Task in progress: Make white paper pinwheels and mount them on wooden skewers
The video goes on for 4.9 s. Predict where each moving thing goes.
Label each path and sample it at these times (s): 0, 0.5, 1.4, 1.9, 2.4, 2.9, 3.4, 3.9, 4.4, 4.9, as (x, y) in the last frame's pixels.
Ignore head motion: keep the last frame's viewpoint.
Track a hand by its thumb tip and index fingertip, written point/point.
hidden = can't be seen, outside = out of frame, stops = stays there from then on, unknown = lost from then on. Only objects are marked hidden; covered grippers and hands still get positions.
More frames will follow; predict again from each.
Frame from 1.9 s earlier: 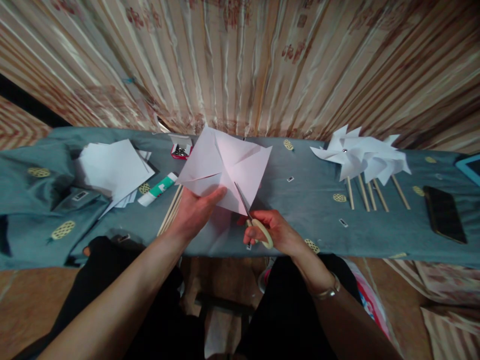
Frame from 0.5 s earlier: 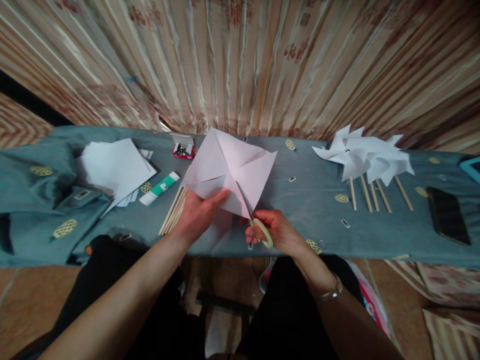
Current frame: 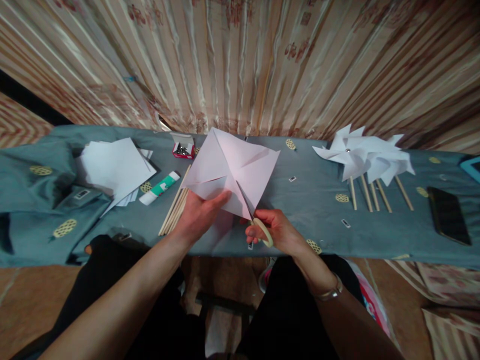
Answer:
white paper square with diagonal cuts: (230, 172) (230, 173) (226, 173) (233, 185) (240, 204) stops
scissors with pale green handles: (253, 220) (253, 220) (252, 219) (303, 208) (308, 199) (303, 195) (298, 199) (303, 201) stops
left hand: (233, 190)/(227, 171) (235, 190)/(226, 172) (230, 187)/(223, 170) (240, 203)/(233, 182) (243, 218)/(237, 203) (246, 231)/(257, 223) (248, 236)/(255, 229) (246, 229)/(248, 211) stops
right hand: (239, 235)/(247, 232) (240, 234)/(246, 231) (238, 236)/(246, 230) (298, 214)/(306, 204) (305, 207)/(319, 199) (306, 202)/(314, 199) (296, 206)/(307, 202) (302, 202)/(301, 199) (248, 202)/(238, 195) (248, 200)/(238, 192)

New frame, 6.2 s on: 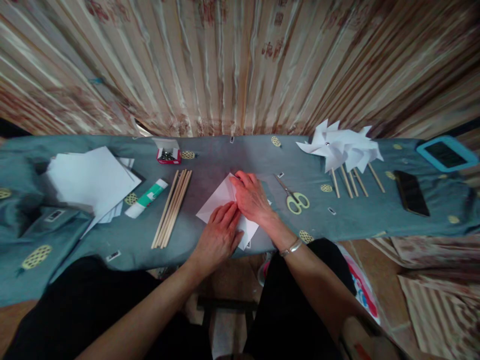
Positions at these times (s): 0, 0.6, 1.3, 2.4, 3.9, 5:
left hand: (243, 232)/(241, 211) (242, 232)/(240, 212) (242, 231)/(242, 211) (238, 237)/(237, 212) (223, 242)/(223, 220) (222, 242)/(225, 222)
right hand: (237, 189)/(229, 180) (245, 183)/(240, 168) (248, 204)/(259, 180) (254, 209)/(245, 196) (233, 209)/(241, 203) (268, 202)/(262, 196)

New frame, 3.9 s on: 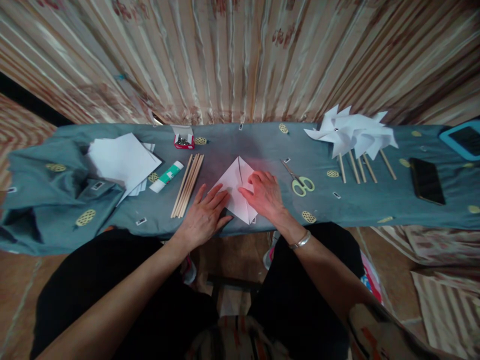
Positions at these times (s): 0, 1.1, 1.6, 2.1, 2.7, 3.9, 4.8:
green and white glue stick: (168, 176) (168, 176) (168, 175) (192, 175) (252, 177) (263, 176) (259, 180)
translucent white glue cap: (155, 187) (155, 187) (165, 187) (178, 188) (179, 185) (165, 191) (165, 191)
left hand: (231, 216)/(231, 198) (230, 215)/(233, 198) (171, 184)/(164, 168) (190, 187)/(188, 179) (190, 185)/(187, 182) (250, 220)/(252, 200) (251, 223)/(251, 201)
right hand: (240, 189)/(248, 185) (272, 181)/(267, 177) (264, 186)/(260, 180) (239, 192)/(236, 180) (260, 167)/(253, 173) (263, 170)/(263, 171) (257, 176)/(259, 175)

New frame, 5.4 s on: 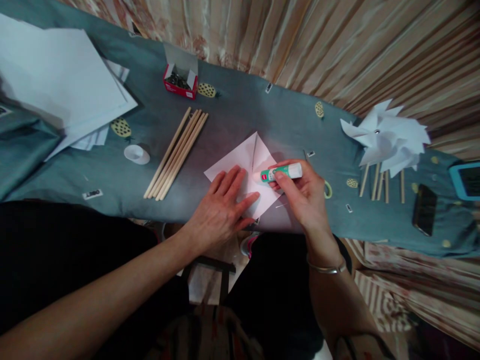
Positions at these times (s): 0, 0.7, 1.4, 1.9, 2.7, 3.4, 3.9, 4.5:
green and white glue stick: (278, 174) (271, 177) (263, 177) (261, 170) (266, 166) (289, 159) (275, 169) (272, 168)
right hand: (275, 174)/(277, 169) (262, 182)/(265, 171) (252, 185)/(252, 172) (251, 179)/(252, 166) (254, 175)/(256, 163) (286, 159)/(284, 157) (268, 173)/(270, 163) (260, 175)/(263, 164)

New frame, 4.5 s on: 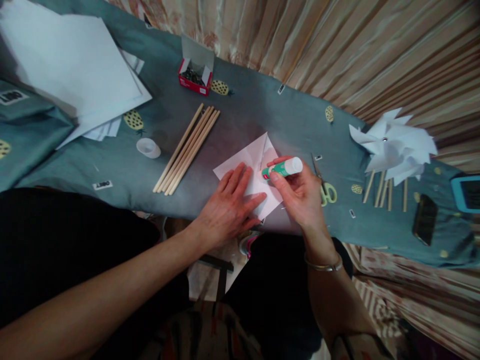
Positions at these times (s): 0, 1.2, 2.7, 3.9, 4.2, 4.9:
green and white glue stick: (283, 169) (287, 171) (313, 171) (255, 178) stops
translucent white glue cap: (148, 148) (148, 148) (148, 148) (209, 167) (210, 169) (213, 171)
left hand: (257, 221)/(264, 196) (256, 221)/(264, 196) (165, 158)/(159, 127) (211, 178)/(211, 155) (214, 180)/(214, 163) (213, 180)/(220, 162)
right hand: (270, 175)/(273, 165) (283, 172)/(284, 167) (330, 163)/(317, 166) (268, 184)/(263, 172) (267, 187)/(263, 173) (261, 187)/(259, 174)

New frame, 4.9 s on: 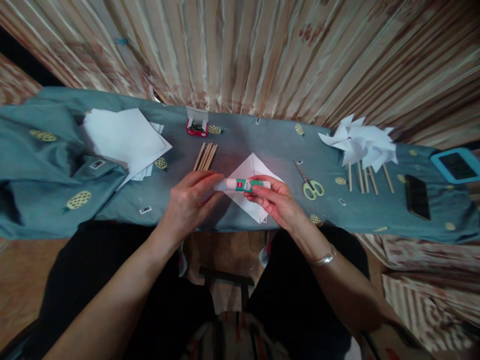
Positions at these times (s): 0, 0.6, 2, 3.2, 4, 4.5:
white paper square with diagonal cuts: (252, 191) (252, 191) (252, 191) (257, 184) stops
green and white glue stick: (248, 185) (247, 188) (177, 170) stops
translucent white glue cap: (221, 185) (225, 189) (162, 179) stops
left hand: (222, 191)/(224, 178) (226, 196)/(230, 185) (217, 203)/(219, 187) (248, 207)/(250, 206) (250, 197)/(247, 200) (250, 193)/(248, 199)
right hand: (253, 189)/(252, 181) (251, 188)/(249, 184) (274, 200)/(265, 194) (274, 200)/(264, 198) (266, 207)/(256, 194) (265, 206)/(256, 193)

